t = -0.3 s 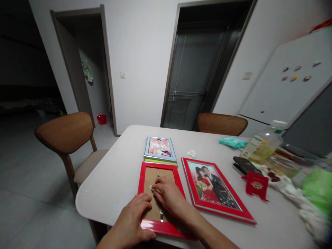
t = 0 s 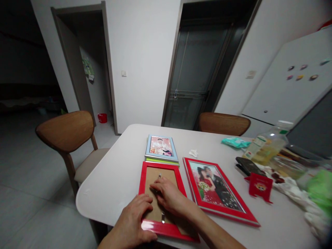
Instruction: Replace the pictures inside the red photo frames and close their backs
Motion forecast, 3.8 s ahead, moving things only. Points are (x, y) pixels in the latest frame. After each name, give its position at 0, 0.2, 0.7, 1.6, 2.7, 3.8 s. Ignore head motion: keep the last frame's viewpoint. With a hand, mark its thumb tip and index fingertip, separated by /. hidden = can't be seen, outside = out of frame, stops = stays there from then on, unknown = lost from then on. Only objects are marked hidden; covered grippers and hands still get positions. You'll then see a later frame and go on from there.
right hand: (158, 194)/(152, 194) (156, 194)/(146, 190) (148, 186)/(147, 191) (159, 178)/(156, 180) (168, 221)/(159, 220) (170, 217)/(164, 217)

